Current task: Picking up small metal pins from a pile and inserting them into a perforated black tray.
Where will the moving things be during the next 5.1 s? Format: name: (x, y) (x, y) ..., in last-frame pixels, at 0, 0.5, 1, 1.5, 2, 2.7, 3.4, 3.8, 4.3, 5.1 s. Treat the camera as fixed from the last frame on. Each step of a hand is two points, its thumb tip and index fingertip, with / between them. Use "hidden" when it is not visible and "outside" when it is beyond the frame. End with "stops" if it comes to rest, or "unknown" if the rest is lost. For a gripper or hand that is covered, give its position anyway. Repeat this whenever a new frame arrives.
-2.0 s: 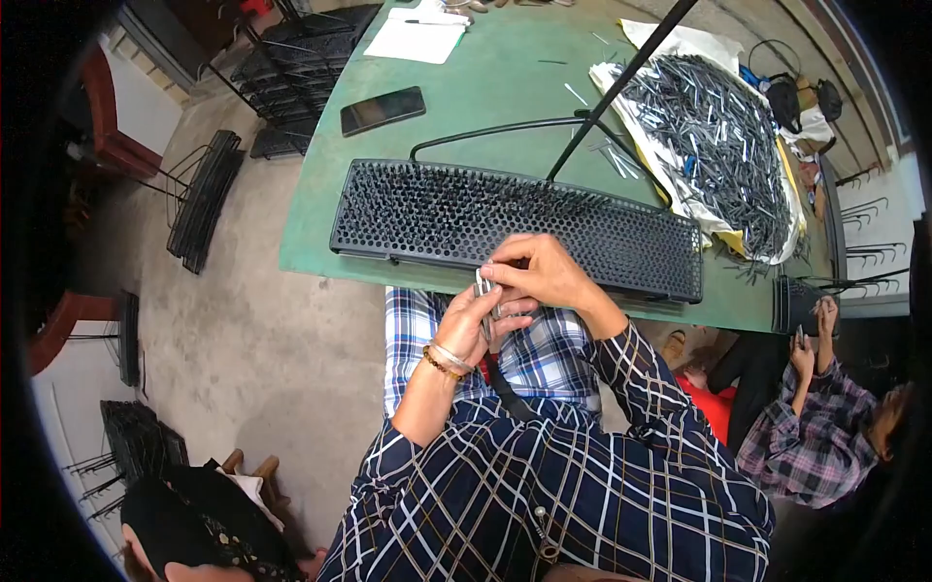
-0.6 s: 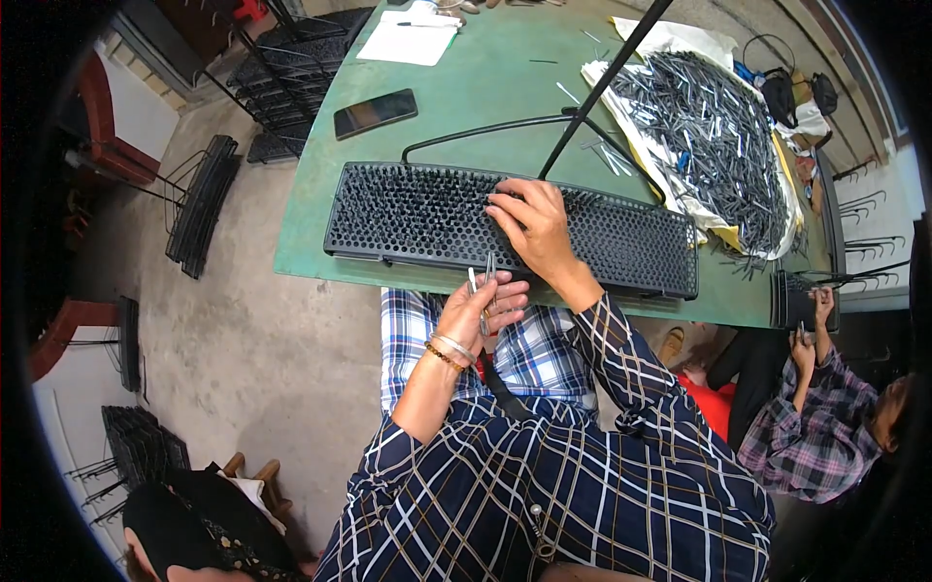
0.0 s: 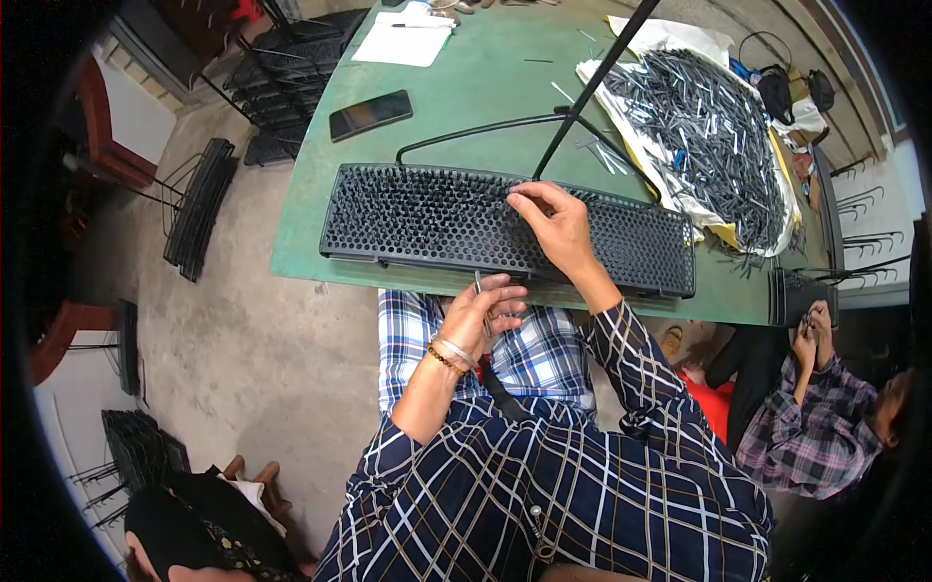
small bunch of metal pins: (481, 295) (484, 307) (488, 305) (486, 303) (482, 310) (518, 331) (550, 340) (584, 348) (604, 306) (557, 272)
left hand: (497, 288)/(508, 278) (488, 325)/(506, 285) (495, 323)/(511, 285) (495, 321)/(512, 286) (491, 323)/(508, 290) (527, 339)/(548, 315) (552, 361)/(580, 337) (592, 352)/(602, 346) (594, 323)/(598, 320) (542, 283)/(552, 285)
right hand: (517, 200)/(516, 196) (511, 205)/(513, 199) (506, 209)/(509, 201) (508, 214)/(509, 202) (565, 174)/(548, 141) (788, 337)/(788, 230) (590, 321)/(584, 300) (598, 336)/(591, 329) (620, 297)/(616, 289) (571, 261)/(566, 253)

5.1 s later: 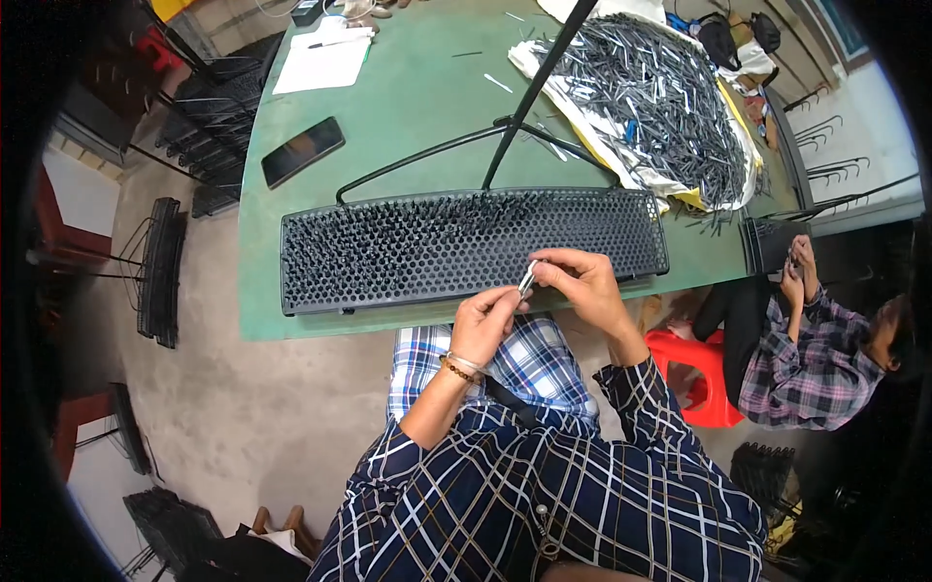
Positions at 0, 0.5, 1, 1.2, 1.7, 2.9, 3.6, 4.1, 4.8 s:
small bunch of metal pins: (527, 281) (513, 302) (516, 316) (512, 322) (515, 312) hidden hidden hidden hidden
left hand: (514, 294)/(524, 293) (508, 299)/(521, 294) (516, 313)/(528, 300) (516, 314)/(528, 301) (513, 311)/(527, 295) (508, 304)/(512, 282) (508, 309)/(514, 283) (635, 211)/(643, 192) (620, 110)/(612, 79)
right hand: (540, 270)/(533, 261) (538, 251)/(532, 241) (529, 213)/(528, 199) (523, 218)/(523, 204) (526, 215)/(528, 203) (554, 194)/(552, 184) (635, 227)/(635, 218) (683, 243)/(684, 240) (683, 255)/(684, 252)

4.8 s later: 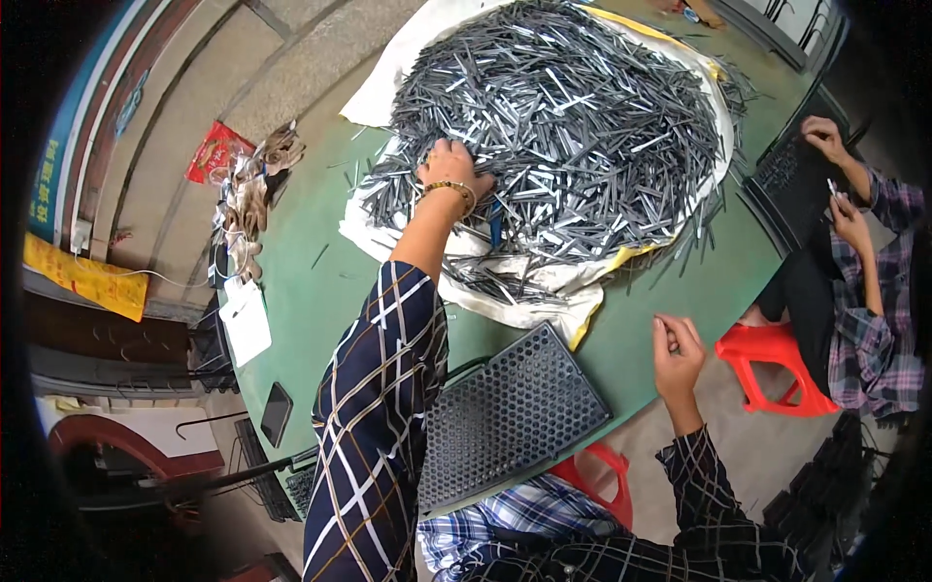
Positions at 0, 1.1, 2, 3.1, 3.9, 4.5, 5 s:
large handful of metal pins: hidden hidden hidden (466, 181) (450, 181) (454, 154) (503, 158)
left hand: (482, 179)/(448, 149) (491, 180)/(466, 145) (491, 207)/(454, 174) (476, 196)/(454, 186) (432, 148)/(439, 155) (467, 109)/(465, 119) (529, 149)/(507, 149)
right hand: (656, 323)/(657, 318) (658, 324)/(658, 318) (655, 319)/(656, 315) (659, 319)/(659, 315) (656, 317)/(656, 314) (651, 252)/(637, 238) (547, 167)/(524, 166)

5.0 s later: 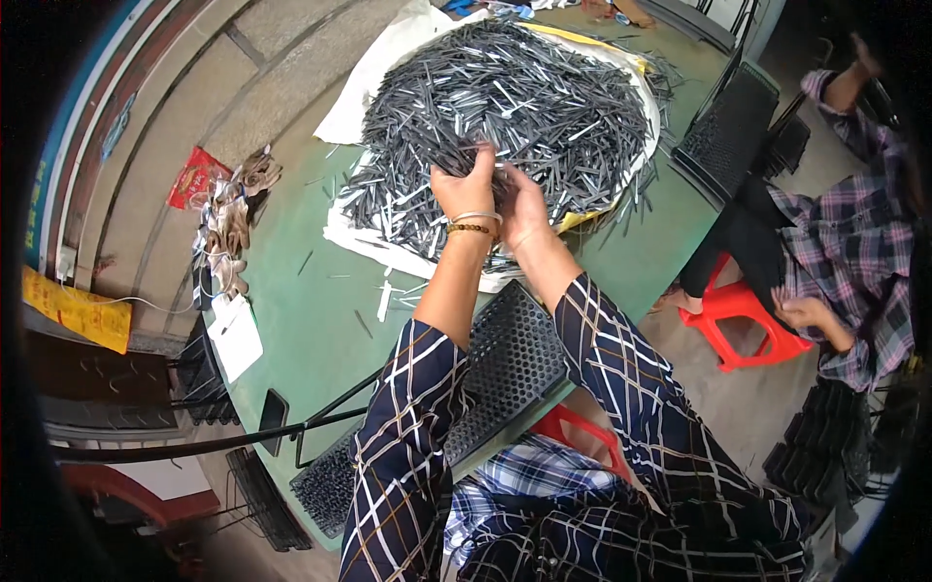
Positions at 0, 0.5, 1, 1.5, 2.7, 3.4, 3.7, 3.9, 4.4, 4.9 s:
large handful of metal pins: (463, 157) (467, 170) (465, 173) (475, 176) (469, 309) (461, 495) (439, 508) (432, 507) stops
left hand: (482, 146)/(466, 148) (499, 167)/(482, 158) (487, 175)/(460, 170) (501, 180)/(441, 162) (482, 293)/(497, 288) (466, 497)/(478, 477) (446, 515)/(450, 490) (439, 513)/(439, 492) (432, 512)/(428, 490) (435, 517)/(428, 494)
right hand: (498, 162)/(480, 163) (497, 160)/(475, 159) (485, 169)/(459, 172) (498, 160)/(470, 164) (482, 214)/(441, 234) (431, 447)/(429, 451) (418, 472)/(421, 469) (411, 469)/(412, 462) (365, 460)/(357, 451) (366, 473)/(352, 469)

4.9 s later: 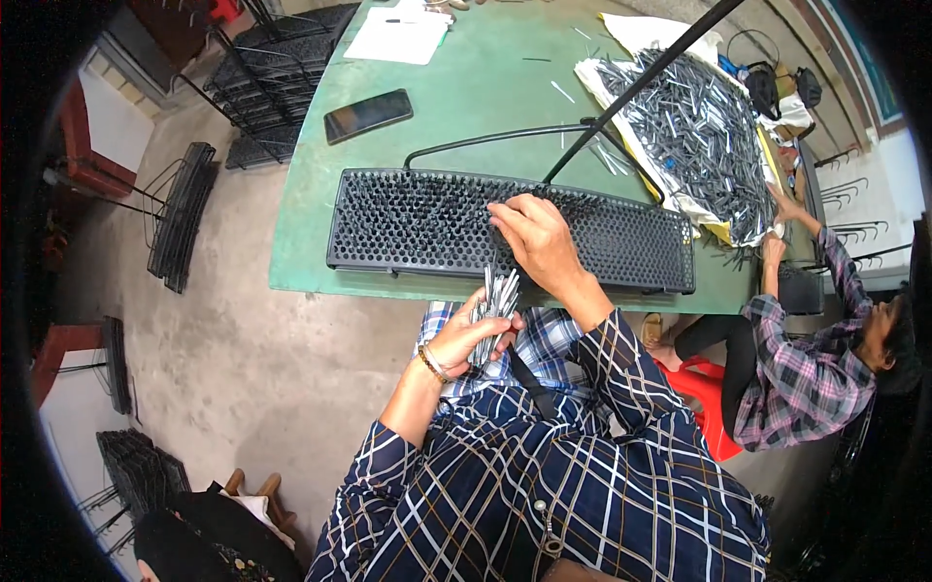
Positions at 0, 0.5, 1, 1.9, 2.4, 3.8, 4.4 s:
left hand: (508, 323)/(508, 297) (501, 322)/(495, 285) (493, 325)/(491, 284) (498, 317)/(500, 300) (502, 317)/(503, 306) (508, 307)/(515, 307) (508, 310)/(507, 299)
right hand: (499, 223)/(496, 205) (501, 220)/(499, 202) (502, 224)/(498, 207) (517, 229)/(513, 219) (488, 228)/(489, 221) (495, 224)/(494, 207) (495, 230)/(489, 214)

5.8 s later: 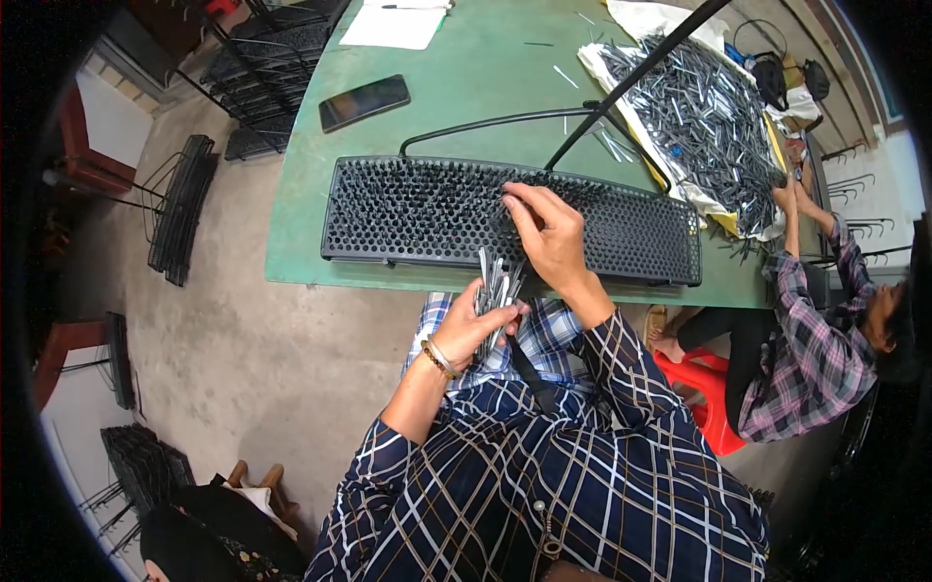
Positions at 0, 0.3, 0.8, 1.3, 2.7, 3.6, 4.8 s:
right hand: (511, 203)/(511, 188) (502, 214)/(500, 196) (500, 222)/(499, 204) (517, 246)/(511, 247) (532, 200)/(530, 188) (524, 209)/(522, 197) (515, 210)/(520, 201)

